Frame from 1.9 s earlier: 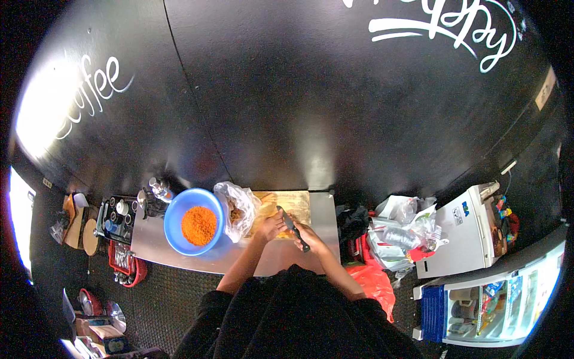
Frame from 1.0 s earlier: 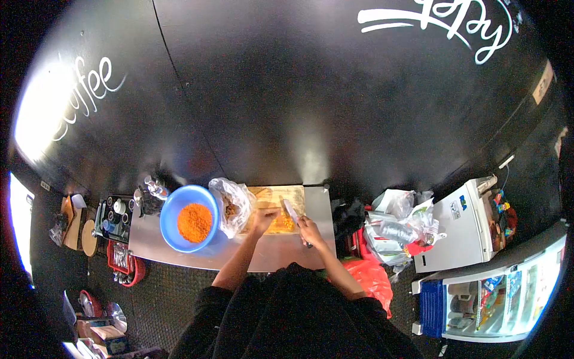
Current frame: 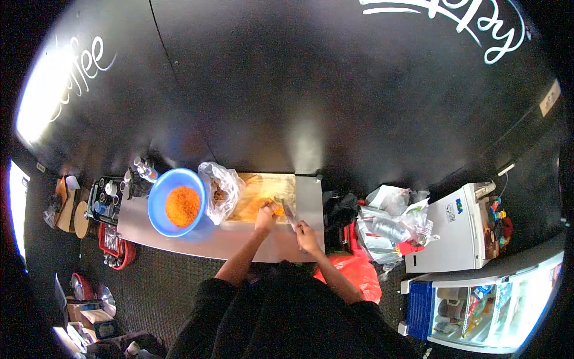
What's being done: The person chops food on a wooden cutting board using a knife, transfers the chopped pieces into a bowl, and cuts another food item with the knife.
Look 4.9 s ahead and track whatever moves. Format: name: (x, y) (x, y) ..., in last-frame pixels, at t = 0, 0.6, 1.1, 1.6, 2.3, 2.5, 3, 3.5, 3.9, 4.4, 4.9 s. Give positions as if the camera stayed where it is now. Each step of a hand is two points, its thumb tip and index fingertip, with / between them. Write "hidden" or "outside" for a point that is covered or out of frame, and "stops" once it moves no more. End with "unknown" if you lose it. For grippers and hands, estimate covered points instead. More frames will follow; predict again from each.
kitchen knife with black handle: (291, 218) (285, 215) (283, 215) (281, 212) (279, 208) (280, 209) (278, 209) stops
right hand: (295, 225)/(296, 228) (286, 226)/(292, 223) (281, 228)/(288, 221) (283, 225)/(288, 221) (282, 225)/(287, 219) (280, 220)/(284, 215) (280, 224)/(285, 220) (280, 218)/(284, 213) (280, 220)/(283, 218) stops

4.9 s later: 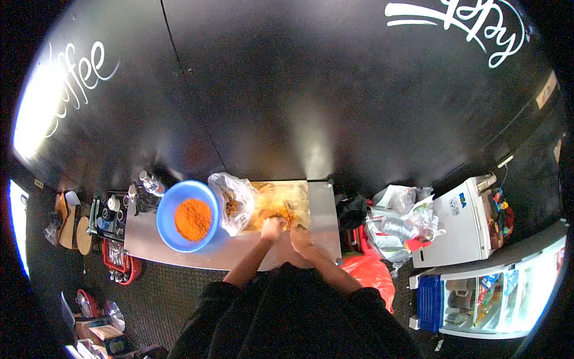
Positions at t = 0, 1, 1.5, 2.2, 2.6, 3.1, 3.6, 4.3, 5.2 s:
left hand: (285, 222)/(286, 222) (283, 222)/(284, 220) (283, 222)/(281, 215) (282, 221)/(280, 215) (283, 222)/(278, 218) (283, 222)/(280, 214) (276, 213)/(276, 207) (275, 216)/(276, 214) (275, 216)/(276, 214)
right hand: (293, 229)/(296, 223) (293, 228)/(295, 222) (291, 228)/(294, 224) (292, 226)/(294, 220) (292, 226)/(293, 219) (292, 230)/(293, 225) (289, 232)/(292, 228) (284, 222)/(288, 218) (278, 226)/(284, 221)

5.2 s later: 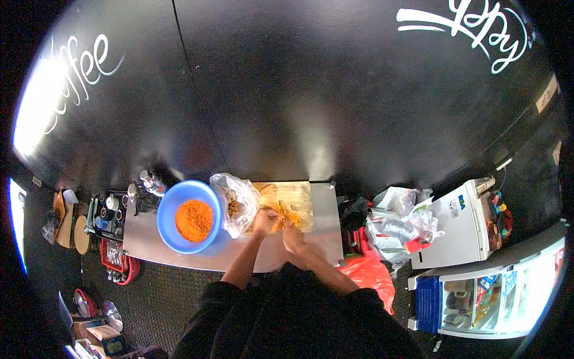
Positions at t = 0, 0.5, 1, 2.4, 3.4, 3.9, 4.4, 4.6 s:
left hand: (278, 217)/(278, 216) (276, 217)/(277, 215) (272, 216)/(272, 213) (277, 221)/(277, 216) (275, 222)/(267, 217) (275, 221)/(267, 217) (274, 221)/(274, 217) (273, 219)/(273, 216)

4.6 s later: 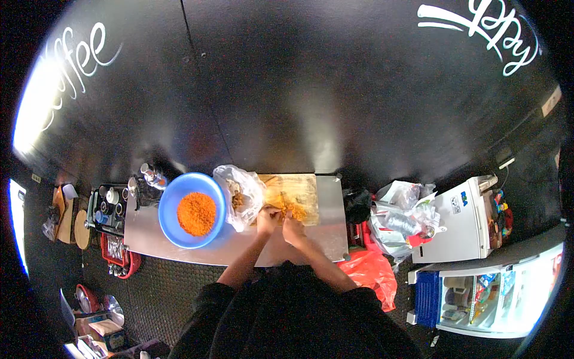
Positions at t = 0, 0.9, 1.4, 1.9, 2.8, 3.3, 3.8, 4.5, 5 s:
kitchen knife with black handle: (285, 206) (287, 206) (284, 206) (282, 209) (282, 205) (281, 208) (280, 208) (306, 206) (296, 204)
right hand: (284, 219)/(288, 216) (287, 218)/(292, 212) (286, 219)/(290, 213) (283, 222)/(286, 217) (284, 218)/(289, 212) (280, 222)/(282, 215) (280, 221)/(286, 216) (308, 217)/(312, 213) (297, 219)/(300, 215)

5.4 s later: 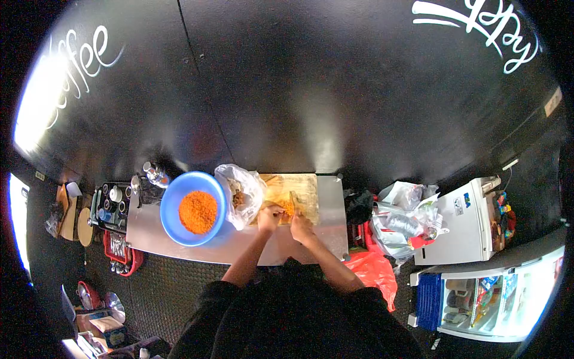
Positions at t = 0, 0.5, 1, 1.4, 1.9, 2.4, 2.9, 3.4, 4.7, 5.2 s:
right hand: (295, 219)/(298, 215) (290, 222)/(297, 216) (289, 219)/(293, 213) (286, 221)/(291, 218) (286, 217)/(291, 214) (282, 222)/(287, 217) (289, 215)/(295, 210) (295, 220)/(300, 215) (288, 221)/(292, 218) (291, 215)/(296, 214)

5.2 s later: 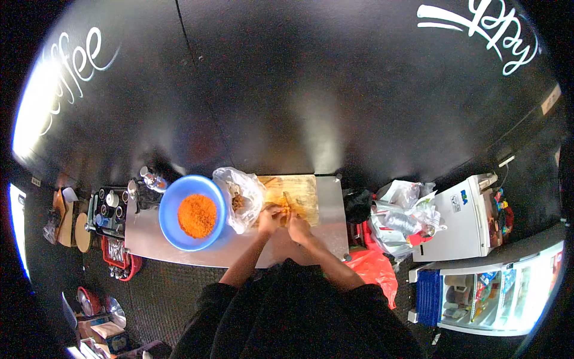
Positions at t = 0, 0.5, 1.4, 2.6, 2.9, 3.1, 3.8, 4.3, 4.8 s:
right hand: (291, 217)/(296, 215) (294, 219)/(299, 215) (296, 224)/(302, 218) (284, 220)/(290, 215) (285, 223)/(290, 219) (283, 218)/(289, 211) (285, 219)/(291, 211) (283, 221)/(285, 218) (298, 201)/(296, 197)

